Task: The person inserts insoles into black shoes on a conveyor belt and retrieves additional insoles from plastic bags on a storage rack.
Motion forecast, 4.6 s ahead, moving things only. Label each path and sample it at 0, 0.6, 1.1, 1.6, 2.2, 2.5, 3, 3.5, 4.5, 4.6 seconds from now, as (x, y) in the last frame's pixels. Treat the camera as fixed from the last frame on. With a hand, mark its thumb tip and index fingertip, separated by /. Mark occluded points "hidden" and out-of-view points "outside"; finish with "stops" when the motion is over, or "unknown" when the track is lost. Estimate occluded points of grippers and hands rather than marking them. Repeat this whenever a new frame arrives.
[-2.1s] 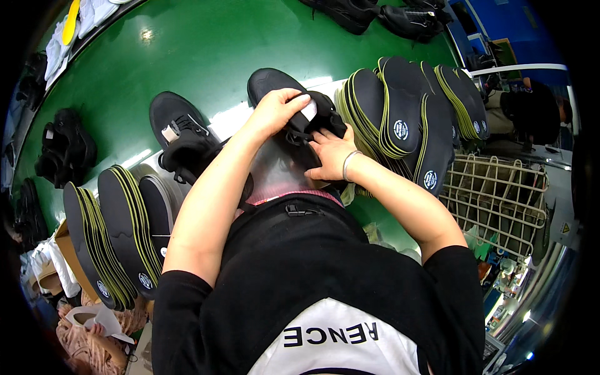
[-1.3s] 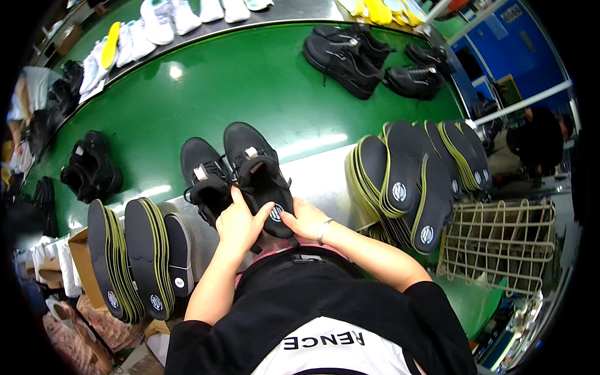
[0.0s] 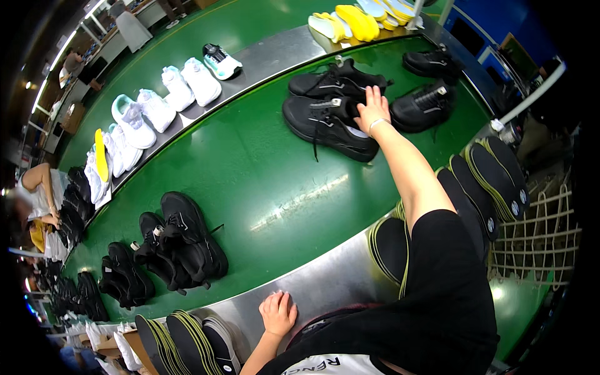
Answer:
black shoe: (328, 127) (309, 156) (274, 296) (276, 308) (276, 311) (280, 313) (274, 313) (255, 325) (246, 363) (246, 363)
black shoe: (337, 84) (330, 128) (297, 256) (309, 307) stops
black insole with yellow-green underside: hidden hidden hidden hidden hidden hidden hidden hidden (328, 260) (311, 277)
left hand: (295, 308)/(287, 297) (302, 298)/(292, 286) (302, 296)/(272, 287) (306, 288)/(289, 282) (271, 274)/(261, 262) (270, 284)/(262, 271) (268, 275)/(259, 265) (263, 288)/(256, 281) (183, 325)/(177, 310) (195, 329)/(194, 309)
right hand: (355, 122)/(358, 108) (330, 138)/(339, 126) (318, 292)/(329, 277) (332, 311)/(327, 302) (280, 277)/(287, 275) (280, 282)/(284, 281) (278, 279)/(282, 274) (404, 242)/(418, 223) (374, 296)/(383, 270) (358, 308)/(361, 285)

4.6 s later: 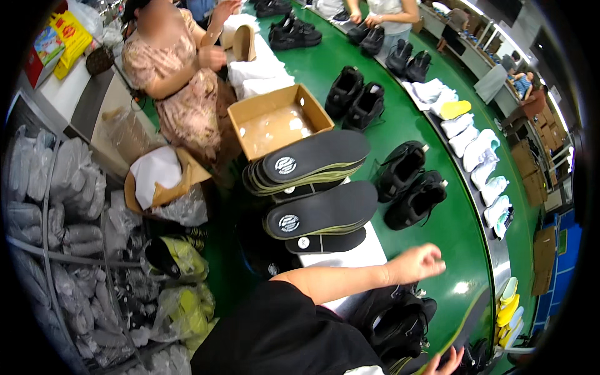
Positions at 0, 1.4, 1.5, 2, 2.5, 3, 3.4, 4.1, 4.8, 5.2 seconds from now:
black shoe: (386, 300) (401, 294) (398, 295) (399, 299) (395, 299) (399, 293) (393, 296) (391, 295) (389, 269) (389, 269)
black insole with yellow-green underside: (463, 333) (406, 343) (399, 360) (373, 317) (385, 325) (379, 302) (379, 305) (376, 310) (386, 288) (386, 288)
left hand: (442, 264)/(438, 255) (396, 308)/(414, 284) (393, 306)/(410, 283) (413, 296)/(416, 288) (410, 295)/(412, 287) (410, 294)/(413, 285) (408, 293)/(411, 285) (409, 293)/(411, 285) (412, 332)/(435, 322) (406, 345)/(418, 339)
right hand: (442, 360)/(455, 356) (396, 362)/(399, 360) (387, 370)/(391, 370) (378, 312)/(381, 310) (365, 342)/(376, 341) (371, 310)/(372, 308) (364, 321)/(367, 315) (356, 333)/(359, 323) outside outside

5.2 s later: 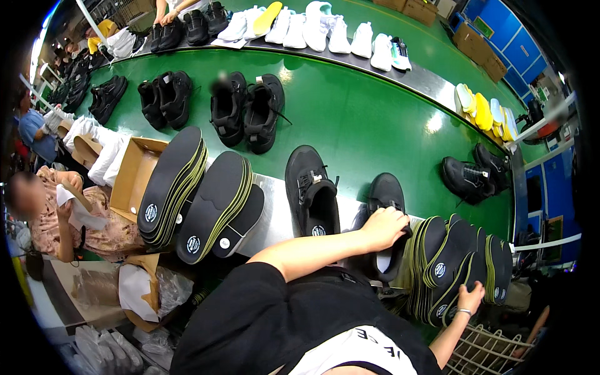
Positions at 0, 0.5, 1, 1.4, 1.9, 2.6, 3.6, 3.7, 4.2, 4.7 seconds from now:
black shoe: (385, 223) (380, 230) (380, 230) (371, 221) (367, 220) stops
black insole with yellow-green underside: (453, 289) (414, 224) (396, 223) (432, 249) (386, 276) (387, 253) (376, 241) (377, 238) (375, 243) (371, 237)
left hand: (402, 232)/(407, 219) (405, 218)/(400, 194) (406, 222)/(406, 205) (397, 251)/(404, 209) (387, 208)/(384, 202) (383, 209)/(387, 208) (381, 209)/(384, 205) stops
right hand: (465, 286)/(479, 280) (414, 262)/(419, 248) (391, 264)/(396, 254) (430, 264)/(424, 264) (381, 260)/(385, 264) (387, 278)/(396, 280) (371, 253)/(371, 249) (369, 252)/(369, 249) (370, 276)/(368, 271) (355, 271)/(361, 245)

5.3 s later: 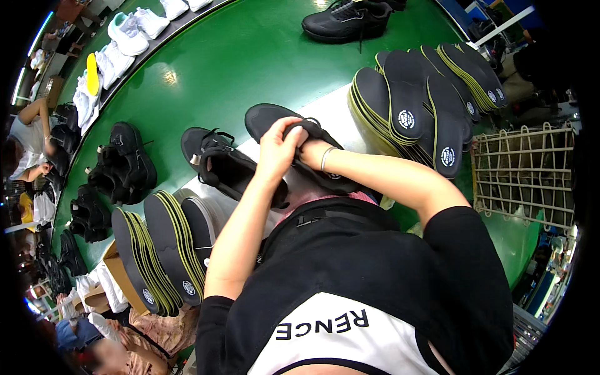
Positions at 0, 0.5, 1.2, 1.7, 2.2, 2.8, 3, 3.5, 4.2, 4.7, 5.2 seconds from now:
black shoe: (228, 167) (228, 167) (228, 167) (215, 153) (167, 125) stops
black shoe: (295, 145) (291, 141) (291, 145) (255, 147) (195, 101) stops
black shoe: (346, 22) (346, 22) (346, 22) (346, 22) (346, 22) (337, 27) (329, 25) (283, 121) (285, 137) stops
left hand: (299, 128)/(300, 120) (298, 130)/(296, 123) (265, 152)/(256, 140) (248, 158)/(232, 164) (180, 100)/(168, 97) (276, 175)/(267, 159) (278, 171)/(268, 157) (291, 133)/(253, 130) (277, 124)/(262, 105) (275, 116)/(267, 105) (265, 121)/(258, 108)
right hand: (287, 150)/(286, 146) (274, 146)/(273, 140) (332, 191)/(330, 184) (284, 204)/(276, 188) (341, 67)/(337, 59) (367, 35)/(363, 25) (344, 38)/(349, 31) (303, 150)/(303, 141) (289, 116)/(288, 114) (288, 109)/(284, 115) (282, 121)/(285, 115)

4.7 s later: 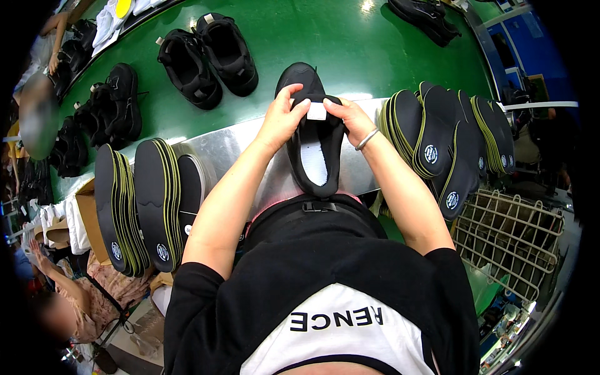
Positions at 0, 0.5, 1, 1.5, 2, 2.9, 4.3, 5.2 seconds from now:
black shoe: (309, 129) (305, 128) (295, 130) (291, 140) (291, 140) (284, 127) (282, 129) (286, 133)
black insole with yellow-green underside: (435, 130) (435, 130) (435, 128) (365, 97) (299, 119) (321, 155) (311, 138) (311, 150)
left hand: (309, 102)/(302, 88) (298, 103)/(293, 87) (287, 115)/(278, 95) (282, 97)/(297, 82) (306, 98)/(313, 94) (291, 100)/(283, 99) (293, 107)/(285, 104) (291, 107)/(283, 104)
right hand: (325, 100)/(317, 104) (316, 110)/(318, 105) (416, 126)/(439, 120) (389, 153)/(395, 118) (319, 163)/(334, 137) (302, 158)/(310, 143) (313, 159)/(314, 158) (331, 187)/(330, 180)

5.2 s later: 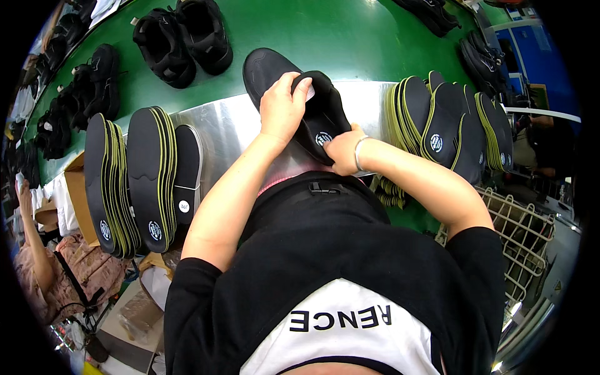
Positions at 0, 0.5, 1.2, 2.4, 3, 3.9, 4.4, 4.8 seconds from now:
black shoe: (298, 105) (298, 104) (291, 100) (228, 128) (235, 120) (236, 106) stops
black shoe: (427, 13) (427, 13) (427, 13) (427, 13) (392, 24) (317, 107) stops
black insole with yellow-green underside: (319, 127) hidden hidden (242, 150) (252, 145) (243, 137) stops
black insole with yellow-green underside: (468, 155) (468, 155) (468, 155) hidden hidden (465, 164) (480, 156) (372, 117)
left hand: (307, 79)/(297, 76) (303, 87)/(298, 82) (297, 95)/(291, 85) (216, 154)/(185, 154) (225, 141)/(201, 132) (339, 161)/(342, 148) (338, 147)/(341, 142) (378, 113)/(370, 88)
right hand: (340, 165)/(338, 159) (299, 130)/(297, 124) (300, 135)/(298, 126) (429, 28)/(438, 15) (386, 33)/(392, 35) (461, 145)/(475, 142) (475, 150)/(488, 149) (380, 168)/(380, 150)

